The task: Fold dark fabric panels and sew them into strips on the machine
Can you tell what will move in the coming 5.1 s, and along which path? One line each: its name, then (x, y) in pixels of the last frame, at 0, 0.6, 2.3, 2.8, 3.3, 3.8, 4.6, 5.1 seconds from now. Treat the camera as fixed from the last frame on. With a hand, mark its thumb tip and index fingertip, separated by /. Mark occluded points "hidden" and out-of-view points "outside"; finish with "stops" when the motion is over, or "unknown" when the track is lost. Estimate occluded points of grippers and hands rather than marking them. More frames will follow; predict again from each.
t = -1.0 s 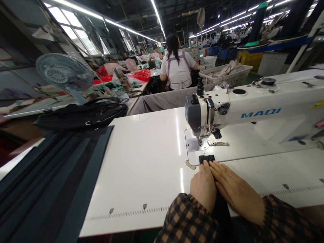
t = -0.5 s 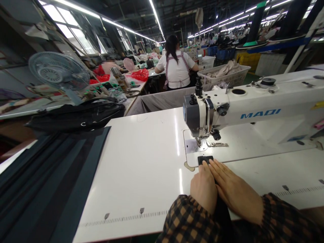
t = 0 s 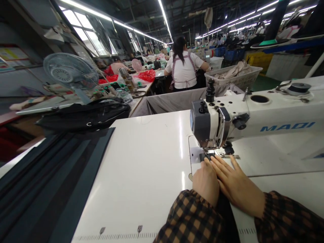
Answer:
folded dark fabric strip: (229, 228) (229, 226) outside outside outside outside (230, 219) (221, 205)
left hand: (210, 173)/(208, 160) (208, 168)/(209, 163) outside (216, 191)/(211, 178) (213, 196)/(211, 175) (216, 189)/(215, 172) (213, 169)/(211, 158) (218, 235)/(214, 199)
right hand: (218, 180)/(208, 164) (217, 176)/(208, 160) outside (252, 218)/(241, 195) (227, 198)/(214, 179) (227, 199)/(214, 180) (224, 185)/(212, 167) (226, 208)/(218, 186)

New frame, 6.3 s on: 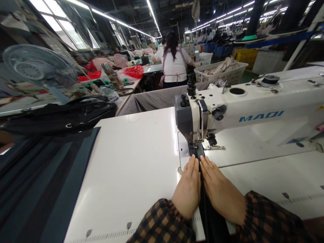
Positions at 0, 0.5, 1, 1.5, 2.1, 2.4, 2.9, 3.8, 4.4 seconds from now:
folded dark fabric strip: (200, 165) (198, 151) (198, 151) (198, 151) (197, 153) (198, 156) (198, 155) (193, 147) (177, 108)
left hand: (199, 176)/(201, 161) (197, 176)/(201, 160) (197, 172)/(200, 157) (199, 174)/(201, 159) (201, 185)/(203, 167) (197, 183)/(203, 177) (199, 183)/(203, 178) (193, 161)/(195, 160) (188, 154)/(194, 148)
right hand: (208, 181)/(198, 164) (205, 180)/(198, 164) (209, 172)/(201, 157) (210, 183)/(200, 169) (210, 179)/(202, 172) (211, 183)/(206, 180) (209, 182)/(204, 180) (202, 159)/(198, 157) (210, 157)/(203, 153)

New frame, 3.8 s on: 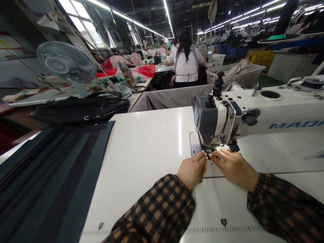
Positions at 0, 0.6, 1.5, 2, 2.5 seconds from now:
folded dark fabric strip: (207, 148) (192, 106) (191, 125) stops
dark fabric panel with center band: (73, 179) (73, 179) (73, 179) (61, 188) (136, 197)
left hand: (208, 164)/(209, 162) (202, 156)/(209, 149) (94, 212)/(97, 210) (75, 226)/(68, 217) (143, 225)/(144, 200)
right hand: (218, 162)/(212, 160) (227, 161)/(219, 156) (228, 175)/(221, 168) unknown

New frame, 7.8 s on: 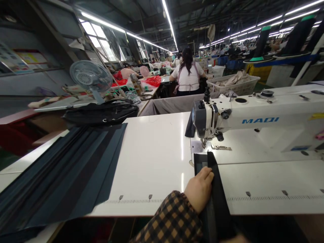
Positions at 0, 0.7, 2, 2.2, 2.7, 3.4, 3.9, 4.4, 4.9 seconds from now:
dark fabric panel with center band: (215, 216) (221, 200) (221, 211) (219, 212) (216, 213) (216, 194) (216, 193) (217, 194) (215, 212)
left hand: (209, 181)/(215, 177) (213, 178)/(217, 167) (205, 177)/(204, 165) (205, 175)/(205, 162) (208, 167)/(210, 162) (207, 159)/(206, 151) (205, 157)/(206, 151) (206, 160)/(206, 151) (209, 206)/(208, 198)

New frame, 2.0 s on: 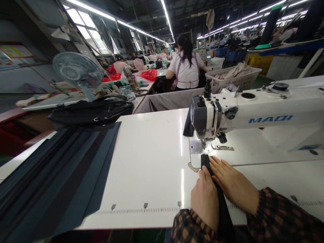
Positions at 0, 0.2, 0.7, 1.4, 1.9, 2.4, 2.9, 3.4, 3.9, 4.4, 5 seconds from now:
dark fabric panel with center band: (225, 223) (222, 223) (220, 225) (219, 202) (219, 201) (220, 202) (219, 224) outside (227, 225) (224, 211) (220, 210)
left hand: (206, 183)/(204, 169) (206, 180)/(206, 165) (209, 172)/(211, 165) (207, 161)/(207, 152) (206, 160)/(206, 152) (206, 163)/(206, 152) (211, 218)/(210, 207) outside (211, 173)/(207, 163) (206, 178)/(206, 163) (210, 168)/(213, 165)
right hand: (214, 177)/(207, 164) (214, 178)/(207, 164) (214, 181)/(208, 166) (211, 165)/(204, 152) (211, 163)/(205, 151) (213, 164)/(205, 153) (227, 222)/(222, 197) outside unknown

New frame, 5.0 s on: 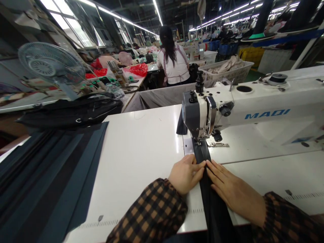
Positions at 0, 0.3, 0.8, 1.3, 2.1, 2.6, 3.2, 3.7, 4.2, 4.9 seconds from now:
dark fabric panel with center band: (217, 215) (216, 209) (210, 193) (207, 173) (206, 181) (203, 161) (202, 146) (202, 145) (201, 145) (202, 150)
left hand: (205, 170)/(208, 165) (201, 170)/(206, 159) (200, 167)/(204, 156) (205, 176)/(204, 163) (204, 167)/(208, 166) (201, 169)/(204, 156) (200, 167)/(204, 155) (199, 166)/(203, 153) (199, 167)/(205, 155) (202, 174)/(204, 171)
right hand: (213, 187)/(205, 171) (212, 183)/(205, 168) (208, 172)/(202, 158) (209, 167)/(201, 154) (211, 180)/(204, 163) (209, 174)/(202, 159) (210, 172)/(201, 157) (209, 173)/(201, 158) (208, 173)/(203, 157) (215, 173)/(208, 170)

